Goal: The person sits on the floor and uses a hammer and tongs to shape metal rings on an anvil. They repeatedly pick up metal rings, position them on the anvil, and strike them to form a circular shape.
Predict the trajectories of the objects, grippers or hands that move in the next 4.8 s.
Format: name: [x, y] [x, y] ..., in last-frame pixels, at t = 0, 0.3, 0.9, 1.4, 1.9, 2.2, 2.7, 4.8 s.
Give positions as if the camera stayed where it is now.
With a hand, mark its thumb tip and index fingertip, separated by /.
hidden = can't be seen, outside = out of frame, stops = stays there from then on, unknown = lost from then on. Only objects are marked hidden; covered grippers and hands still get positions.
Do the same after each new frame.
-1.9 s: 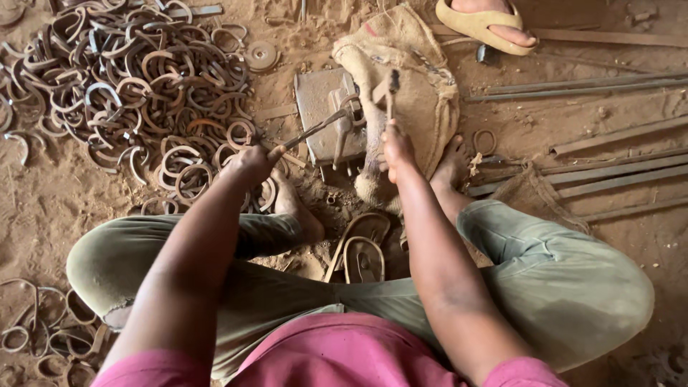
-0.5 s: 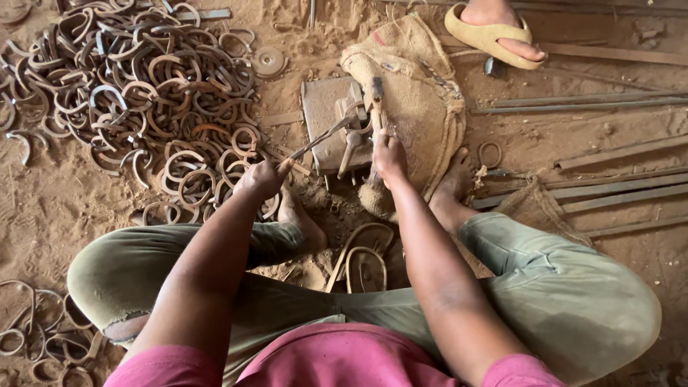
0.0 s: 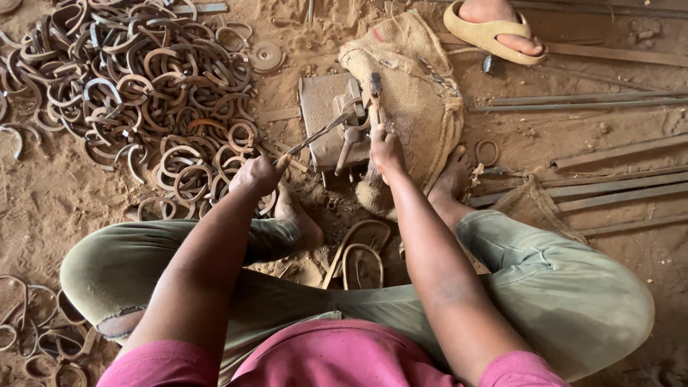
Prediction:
long metal tongs: [314, 137] [313, 138] [304, 139] [237, 114] [303, 167] [298, 173] [298, 173] [289, 77]
small wooden-handled hammer: [375, 103] [377, 104] [386, 103] [387, 105] [400, 130] [401, 130] [393, 148] [393, 148]
rusty metal ring: [356, 110] [355, 111] [342, 107] hidden hidden hidden hidden hidden
rusty metal ring: hidden hidden hidden hidden [238, 167] [236, 166] [271, 99] hidden
left hand: [290, 155]/[269, 174] [290, 156]/[269, 175] [290, 159]/[271, 172] [271, 132]/[268, 130] [307, 170]/[302, 157] [262, 163]/[250, 155] [261, 87]/[259, 63] [302, 121]/[300, 119]
right hand: [381, 122]/[373, 151] [381, 124]/[374, 149] [387, 122]/[380, 135] [397, 119]/[387, 132] [404, 149]/[411, 155] [399, 144]/[414, 144] [417, 78]/[419, 77] unknown

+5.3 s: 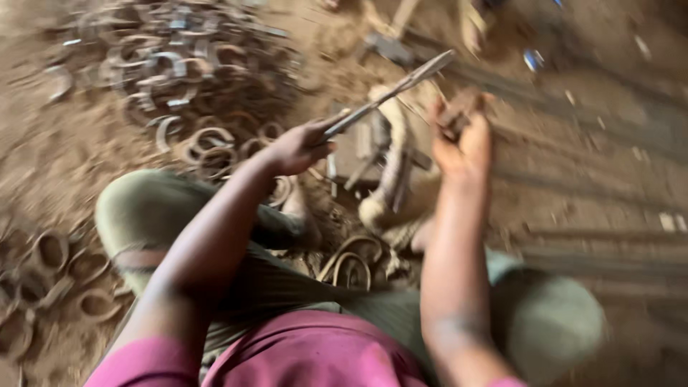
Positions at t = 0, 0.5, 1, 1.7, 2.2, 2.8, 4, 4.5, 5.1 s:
long metal tongs: [374, 103] [378, 127] [383, 135] [352, 139] [350, 155] [327, 135] [349, 162] [349, 153] [351, 168]
small wooden-handled hammer: [405, 174] [405, 174] [405, 174] [405, 174] [413, 162] [407, 128] [417, 150] [416, 151] [425, 125]
rusty metal ring: [458, 114] [459, 119] [446, 123] [408, 119] [382, 134] [361, 99] [381, 139] stops
left hand: [333, 149]/[344, 118] [332, 164]/[346, 135] [335, 168]/[348, 140] [324, 166]/[314, 162] [335, 176]/[321, 181] [322, 162]/[307, 169] [333, 185]/[327, 177] [322, 175]/[322, 163] [336, 181]/[319, 199]
right hand: [476, 91]/[470, 109] [486, 117]/[469, 107] [469, 120]/[456, 114] [437, 145]/[429, 153] [406, 169]/[408, 176] [404, 138]/[393, 151] [410, 167]/[394, 176] [408, 166]/[391, 176] [417, 151]/[403, 165]

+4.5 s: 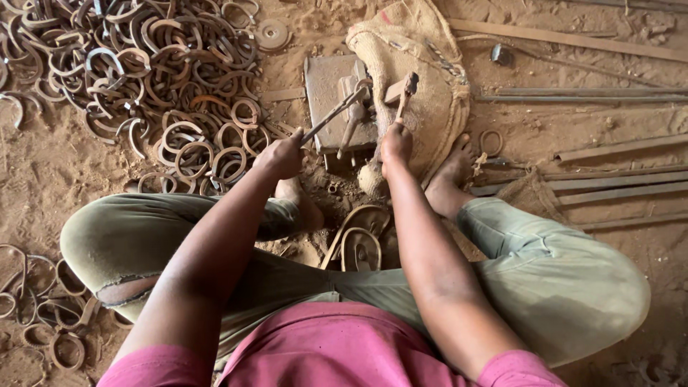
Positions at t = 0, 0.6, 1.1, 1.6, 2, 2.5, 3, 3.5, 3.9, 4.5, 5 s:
long metal tongs: [326, 120] [334, 135] [335, 145] [335, 142] [335, 142] [334, 134] [336, 137] stops
small wooden-handled hammer: [405, 99] [409, 65] [392, 56] [383, 88] [384, 88] [384, 87] [383, 86] [384, 86] [383, 86] [410, 79] [403, 79]
left hand: [304, 150]/[303, 135] [322, 152]/[311, 172] [334, 165]/[318, 181] [334, 167]/[318, 182] [333, 168]/[321, 183] [331, 160]/[321, 167] [333, 158]/[321, 172] [333, 160]/[321, 177] [332, 160]/[320, 177] [332, 158]/[320, 171] [334, 162]/[321, 180]
right hand: [401, 117]/[385, 131] [408, 98]/[395, 117] [394, 95]/[382, 114] [385, 113]/[379, 127] [387, 109]/[382, 126] [387, 111]/[381, 128] [386, 109]/[383, 126] [388, 110]/[382, 129] [387, 110]/[383, 129] [405, 102]/[397, 116] [397, 108]/[389, 123]

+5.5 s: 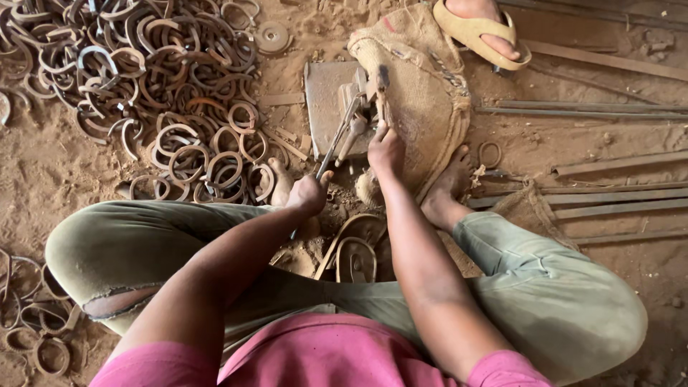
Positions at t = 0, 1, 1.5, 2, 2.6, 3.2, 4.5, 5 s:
long metal tongs: [331, 148] [333, 148] [333, 149] [333, 149] [258, 98] [332, 130] hidden [303, 133]
small wooden-handled hammer: [382, 95] [384, 99] [385, 99] [385, 103] [405, 86] [391, 125] [380, 141] [380, 141]
rusty metal ring: hidden hidden hidden hidden hidden hidden [324, 91] [369, 61]
left hand: [330, 172]/[317, 190] [332, 175]/[310, 179] [333, 174]/[311, 179] [331, 176]/[310, 181] [290, 115]/[280, 114] [327, 165]/[324, 130] [298, 79]/[306, 67] [283, 164]/[277, 152]
right hand: [386, 123]/[379, 136] [385, 121]/[380, 139] [386, 121]/[381, 138] [381, 122]/[378, 136] [404, 113]/[392, 127] [397, 147]/[407, 151] [376, 69]/[375, 91] [401, 55]/[396, 50]

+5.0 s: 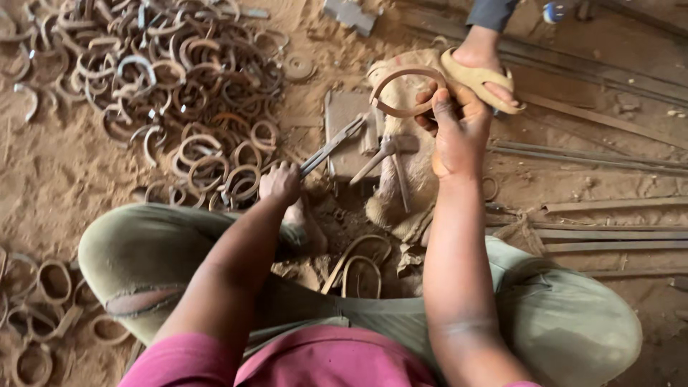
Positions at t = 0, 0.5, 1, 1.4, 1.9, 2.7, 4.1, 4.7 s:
long metal tongs: [323, 154] [335, 121] [384, 129] [377, 136] [336, 132] [338, 152] stops
small wooden-handled hammer: [399, 164] [399, 164] [399, 164] [399, 164] [397, 159] [408, 121] [401, 123] [402, 125]
rusty metal ring: [409, 92] [477, 111] [480, 120] [458, 116] [388, 115] [376, 128] stops
left hand: [301, 181]/[295, 170] [323, 158]/[314, 153] [335, 171]/[345, 147] [327, 171]/[338, 143] [312, 158]/[305, 149] [325, 175]/[312, 171] [329, 183]/[312, 186] [328, 170]/[311, 180]
right hand: [439, 90]/[432, 86] [536, 88]/[504, 74] [534, 106]/[506, 80] [507, 98]/[480, 76] [396, 173]/[407, 183] [407, 144]/[395, 155] [398, 142]/[387, 158] [399, 144]/[388, 161]

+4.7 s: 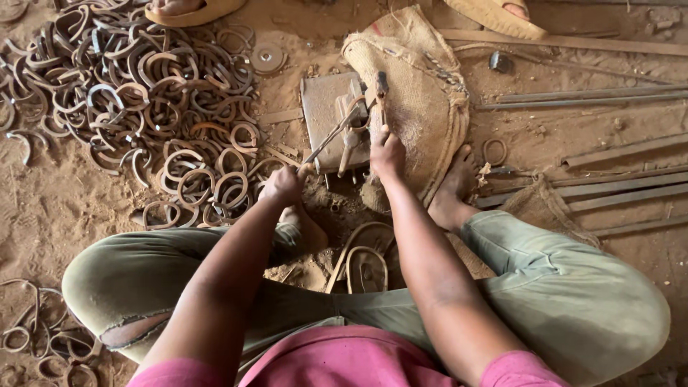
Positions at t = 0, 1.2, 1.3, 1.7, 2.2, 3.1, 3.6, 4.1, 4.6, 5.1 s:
long metal tongs: [325, 143] [324, 141] [324, 142] [325, 142] [322, 147] [324, 145] [323, 144] [295, 151] [287, 167] [287, 167]
left hand: [312, 163]/[299, 175] [309, 162]/[295, 178] [309, 162]/[295, 178] [311, 164]/[296, 177] [315, 163]/[300, 176] [313, 171]/[301, 178] [311, 167]/[300, 182] [275, 152]/[275, 151] [172, 156]/[171, 121] [96, 193]/[96, 170]
right hand: [384, 122]/[377, 141] [382, 123]/[375, 144] [382, 123]/[374, 146] [380, 123]/[377, 141] [388, 119]/[381, 136] [380, 119]/[377, 139] [407, 84]/[399, 98] outside outside outside

